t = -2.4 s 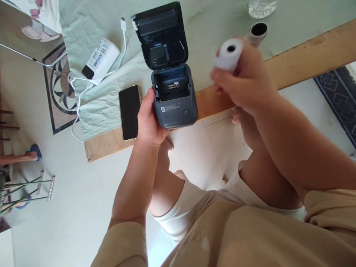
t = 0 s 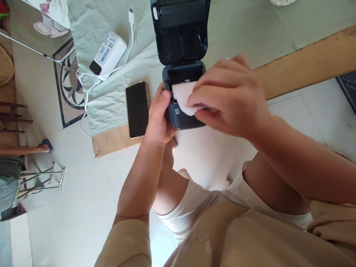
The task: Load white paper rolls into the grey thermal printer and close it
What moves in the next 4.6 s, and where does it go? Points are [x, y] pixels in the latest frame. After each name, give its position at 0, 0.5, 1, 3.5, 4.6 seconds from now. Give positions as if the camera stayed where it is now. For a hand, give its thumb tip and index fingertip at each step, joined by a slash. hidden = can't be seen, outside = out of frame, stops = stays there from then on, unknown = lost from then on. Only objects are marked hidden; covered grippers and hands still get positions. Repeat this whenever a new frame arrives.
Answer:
grey thermal printer: [184, 80] [187, 84] [180, 93] [184, 85] [176, 82]
white paper roll with wide core: [186, 96] [190, 100] [185, 118] [187, 111] [183, 91]
left hand: [169, 87]/[178, 83] [189, 104]/[179, 86] [171, 92]/[176, 85] [153, 80]/[173, 77] [157, 82]/[172, 78]
right hand: [198, 98]/[192, 104] [214, 38]/[203, 24] [214, 81]/[202, 67] [201, 79]/[191, 66] [187, 55]/[188, 58]

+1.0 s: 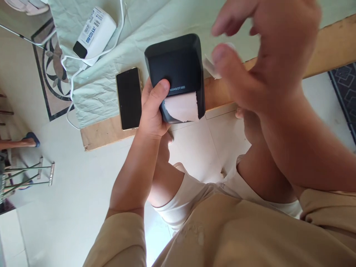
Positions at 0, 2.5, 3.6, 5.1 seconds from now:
grey thermal printer: [176, 79] [180, 70] [172, 66] [169, 59]
white paper roll with wide core: [181, 106] [183, 99] [179, 77] outside
left hand: [166, 76]/[172, 70] [146, 63]/[169, 61] [150, 65]/[168, 61] [149, 68]/[165, 67]
right hand: [214, 61]/[201, 48] [199, 61]/[189, 48] [184, 30]/[185, 37] unknown

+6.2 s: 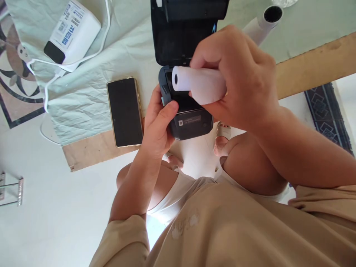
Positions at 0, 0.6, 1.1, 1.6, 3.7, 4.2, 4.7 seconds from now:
grey thermal printer: [185, 89] [181, 83] [189, 98] [187, 101] hidden hidden [182, 86]
white paper roll with narrow core: [197, 82] [182, 106] [196, 125] [195, 128] hidden hidden [204, 70]
left hand: [175, 98]/[178, 86] [180, 105]/[177, 96] [188, 115]/[178, 96] [182, 105]/[177, 86] unknown
right hand: [201, 83]/[188, 72] [194, 132]/[195, 126] [266, 5]/[228, 13] [195, 108]/[186, 70] [203, 103]/[200, 52] [209, 66]/[198, 59] [222, 61]/[205, 50]

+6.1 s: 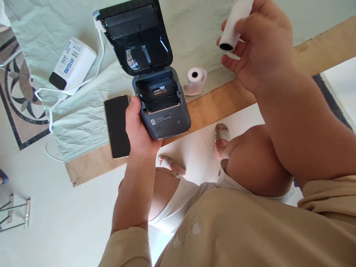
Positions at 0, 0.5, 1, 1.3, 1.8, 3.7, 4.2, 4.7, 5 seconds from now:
grey thermal printer: [159, 90] [164, 96] [164, 92] [164, 90] [164, 99] [170, 95] [163, 96] [160, 93] [161, 93]
white paper roll with wide core: [236, 24] [172, 89] [168, 110] [168, 113] [173, 122] [174, 109] [176, 89] [202, 64] [220, 48]
left hand: [125, 95]/[158, 93] [140, 96]/[159, 93] unknown
right hand: [232, 38]/[236, 2] [182, 88]/[166, 76] [175, 108]/[175, 115] [179, 105]/[179, 102] [184, 102]/[179, 90] [184, 101]/[173, 87] [198, 84]/[174, 62] unknown

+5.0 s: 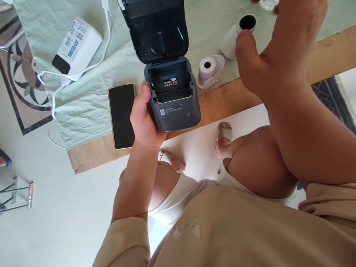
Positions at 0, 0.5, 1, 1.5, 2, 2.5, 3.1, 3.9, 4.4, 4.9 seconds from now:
grey thermal printer: [170, 82] [171, 84] [169, 82] [176, 88] [177, 85] [180, 85] [179, 92] [177, 95] [176, 94] [181, 87]
white paper roll with narrow core: [209, 71] [205, 71] [218, 49] [184, 73] [180, 95] [184, 104] [186, 118] [184, 124] [183, 120] [184, 98]
left hand: [143, 83]/[162, 78] [146, 82]/[162, 77] [146, 83]/[160, 81] [166, 92]/[164, 72] [160, 90]/[165, 72] [184, 109]/[166, 70] [187, 115]/[165, 71] [168, 94]/[165, 76] [152, 88]/[163, 77] [160, 88]/[174, 77]
right hand: [238, 54]/[240, 1] [204, 82]/[190, 55] [219, 53]/[213, 30] [195, 85]/[181, 77] [193, 93]/[192, 102] [207, 49]/[204, 25] [189, 97]/[187, 97] [184, 106]/[175, 68] [188, 107]/[181, 61] [215, 32]/[197, 52]

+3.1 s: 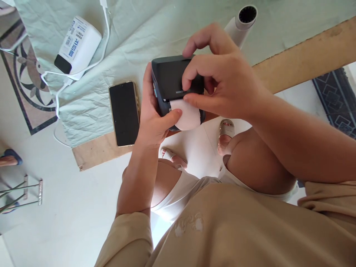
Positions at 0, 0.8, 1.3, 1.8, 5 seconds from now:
white paper roll with narrow core: [185, 114] [183, 120] [183, 116] [183, 93] hidden
white paper roll with wide core: [241, 25] [241, 25] [241, 25] hidden [188, 71]
left hand: [186, 111]/[164, 67] [166, 90]/[164, 71] [151, 84]/[162, 72] [159, 84]/[173, 72] [168, 90]/[173, 75]
right hand: [188, 93]/[186, 92] [184, 102]/[174, 63] [187, 103]/[179, 55] [213, 22]/[196, 45] [193, 70]/[185, 67]

